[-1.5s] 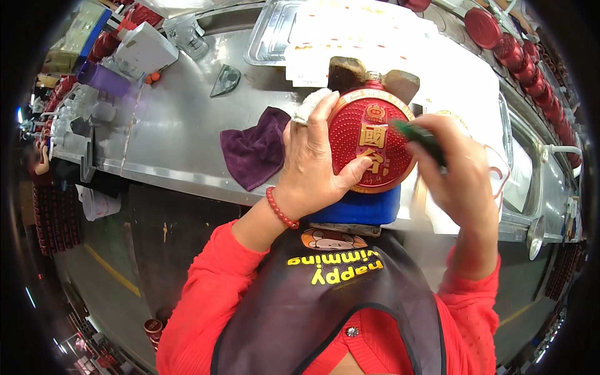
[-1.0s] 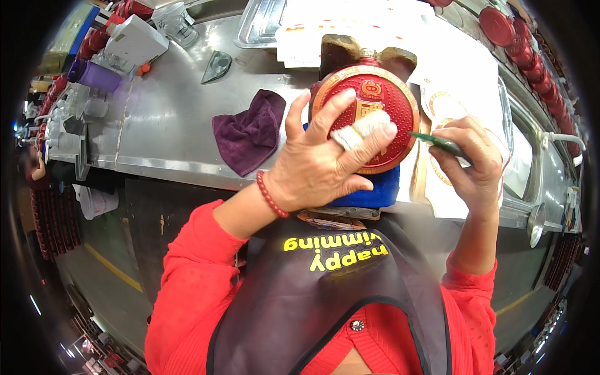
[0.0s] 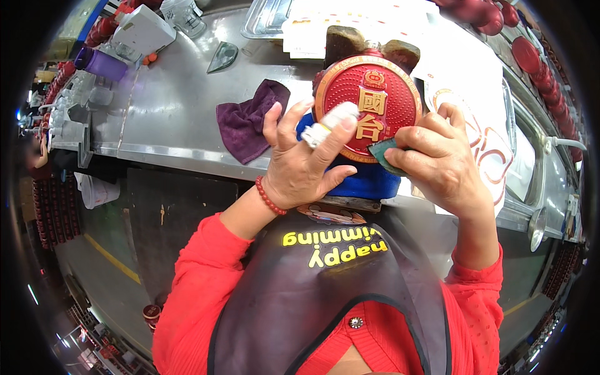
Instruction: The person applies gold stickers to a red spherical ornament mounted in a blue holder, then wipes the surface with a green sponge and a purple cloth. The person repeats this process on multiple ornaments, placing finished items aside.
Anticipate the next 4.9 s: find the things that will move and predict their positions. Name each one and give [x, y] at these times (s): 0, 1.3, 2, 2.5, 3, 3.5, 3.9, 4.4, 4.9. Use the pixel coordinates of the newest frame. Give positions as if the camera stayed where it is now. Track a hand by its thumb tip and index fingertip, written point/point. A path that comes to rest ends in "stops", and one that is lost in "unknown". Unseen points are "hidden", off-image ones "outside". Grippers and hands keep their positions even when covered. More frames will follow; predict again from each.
green scraper sponge: [386, 155] [388, 81] [446, 138] [444, 153] [439, 154] [423, 147] [421, 162] [411, 156] [413, 154]
left hand: [353, 170]/[356, 123] [353, 165]/[309, 100] [357, 195]/[368, 148] [367, 163]/[366, 103] [375, 162]/[388, 112] [373, 190]/[397, 163] [363, 201]/[377, 171] [357, 204]/[353, 150] [362, 206]/[352, 148]
right hand: [402, 166]/[399, 157] [384, 95]/[384, 87] [442, 131]/[445, 127] [444, 146]/[443, 140] [441, 145]/[438, 140] [425, 138]/[424, 133] [422, 154]/[423, 148] [411, 146]/[412, 141] [413, 147]/[413, 143]

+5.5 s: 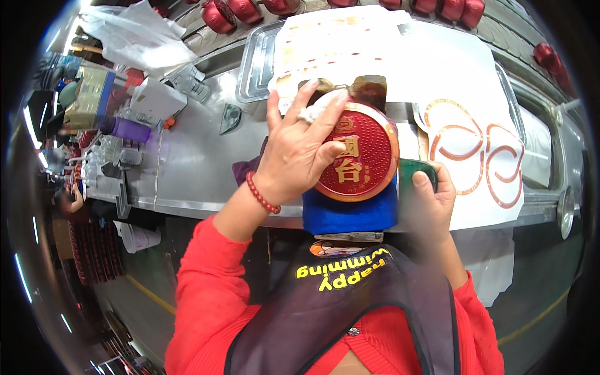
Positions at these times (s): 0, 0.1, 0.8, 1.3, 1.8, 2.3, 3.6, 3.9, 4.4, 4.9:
green scraper sponge: [415, 180] [426, 179] [404, 184] [417, 141] [442, 158] [399, 185] hidden hidden hidden hidden
left hand: [351, 149]/[345, 96] [373, 148]/[378, 100] [341, 224]/[326, 171] [325, 153]/[321, 101] [388, 207]/[407, 169] [334, 229]/[335, 189] [307, 98]/[310, 96] [343, 197]/[336, 142] [357, 223]/[365, 181] [355, 210]/[353, 164]
right hand: [416, 175]/[414, 172] [427, 173]/[425, 170] [399, 184]/[405, 178] [418, 135]/[415, 129] [446, 149]/[444, 139] [396, 178]/[402, 166] [375, 203]/[395, 159] stops

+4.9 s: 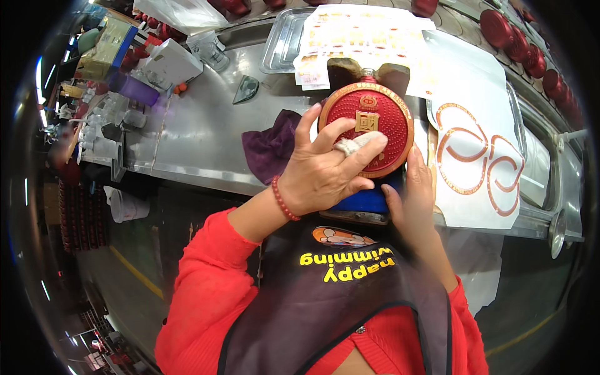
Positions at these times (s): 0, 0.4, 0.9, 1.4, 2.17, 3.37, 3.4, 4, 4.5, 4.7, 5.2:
red round bottle with gold characters and gold rim: [367, 129] [365, 130] [368, 158] [189, 233] [180, 167] [222, 133] [222, 133] [222, 133] [144, 216] [145, 223] [156, 199]
purple cloth: [268, 148] [268, 148] [268, 148] [268, 148] [293, 139] [240, 130] [239, 129] [237, 125] [280, 133] stops
left hand: [373, 183]/[376, 139] [333, 73]/[349, 81] [390, 122]/[379, 96] [169, 225]/[160, 221] [145, 164]/[141, 162] [198, 111]/[195, 115] [198, 111]/[195, 115] [197, 114]/[193, 117] [119, 215]/[121, 219] [131, 215]/[131, 223] [143, 196]/[142, 203]
right hand: [388, 186]/[411, 147] [388, 185]/[412, 145] [411, 185]/[424, 156] [338, 146]/[311, 128] [320, 146]/[306, 128] [251, 143]/[237, 137] [251, 141]/[237, 135] [243, 125]/[233, 116] [292, 135]/[279, 121] [294, 142]/[279, 127] [297, 149]/[283, 133]

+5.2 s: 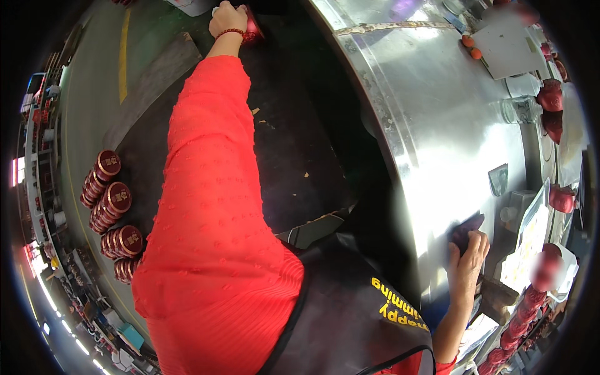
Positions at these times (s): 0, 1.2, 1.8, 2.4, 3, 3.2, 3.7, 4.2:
red round bottle with gold characters and gold rim: [249, 26] [264, 34] stops
red round embossed bottle: hidden [556, 256] [543, 258] [482, 324] [475, 303] [474, 303] [479, 305] [484, 322]
purple cloth: [466, 233] [461, 238] [491, 217] [473, 194] stops
gold character sticker: hidden hidden hidden hidden hidden hidden [495, 310] [499, 351]
left hand: [241, 8]/[227, 12] [425, 200]/[434, 173] [490, 231]/[509, 220] [493, 332]/[507, 303] [493, 302]/[497, 282] [492, 302]/[497, 282] [498, 304]/[508, 280] [495, 350]/[497, 344]
right hand: [455, 249]/[467, 235] [557, 259]/[562, 259] [556, 264]/[555, 267] [513, 335]/[512, 325] [512, 276]/[506, 277] [514, 281]/[511, 280] [497, 315]/[498, 316] [498, 354]/[506, 352]

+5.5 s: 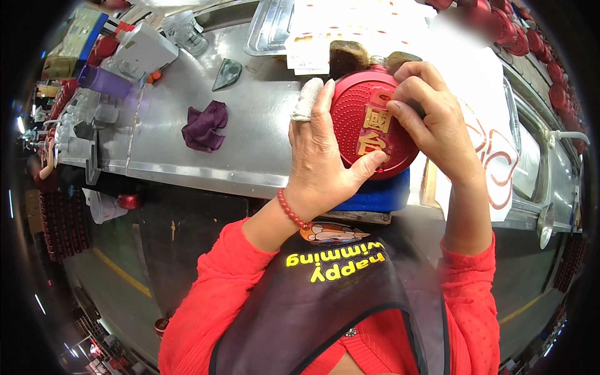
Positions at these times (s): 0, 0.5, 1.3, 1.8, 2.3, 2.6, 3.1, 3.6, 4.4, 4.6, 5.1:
green scraper sponge: hidden hidden hidden hidden hidden hidden hidden [447, 130] [374, 89] [390, 198] hidden
left hand: [375, 153]/[328, 84] [372, 150]/[327, 84] [370, 148]/[326, 85] [368, 143]/[324, 82] [367, 142]/[325, 83] [364, 97]/[345, 72] [378, 96]/[350, 72] [379, 161]/[385, 119] [358, 184]/[317, 106] [354, 190]/[358, 122] [355, 203]/[355, 152]
right hand: [395, 103]/[402, 99] [391, 103]/[401, 98] [391, 103]/[400, 96] [386, 148]/[421, 101] [381, 155]/[420, 99] [379, 155]/[420, 100] [379, 157]/[419, 103] [438, 123]/[448, 103] [370, 108]/[376, 104] [409, 198]/[407, 187] [474, 114]/[461, 100]

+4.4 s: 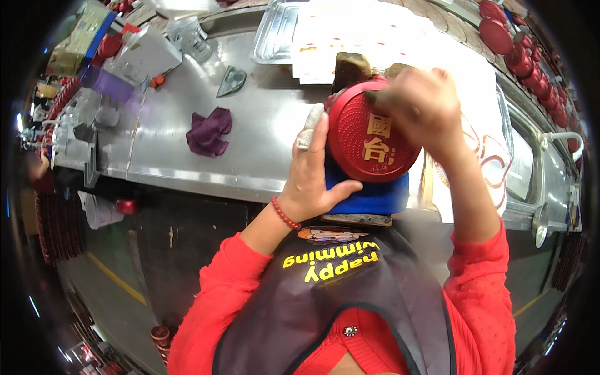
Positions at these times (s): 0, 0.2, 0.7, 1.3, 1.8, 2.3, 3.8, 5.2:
green scraper sponge: [377, 98] [390, 201] hidden hidden hidden hidden hidden hidden
gold ring sticker: [456, 130] [456, 130] [456, 130] [456, 130] [463, 127] [476, 132] hidden [382, 90]
left hand: [360, 188]/[323, 114] [357, 193]/[360, 129] [358, 206]/[357, 158] [355, 204]/[350, 155] [365, 127]/[365, 97] [464, 132]/[461, 112] [486, 127]/[477, 100] [361, 84]/[349, 87]
right hand: [373, 116]/[379, 111] [408, 201]/[406, 190] [468, 121]/[455, 108] [448, 108]/[444, 100] [458, 93]/[461, 93] [469, 121]/[474, 120] [486, 106]/[488, 110] [409, 103]/[410, 93]

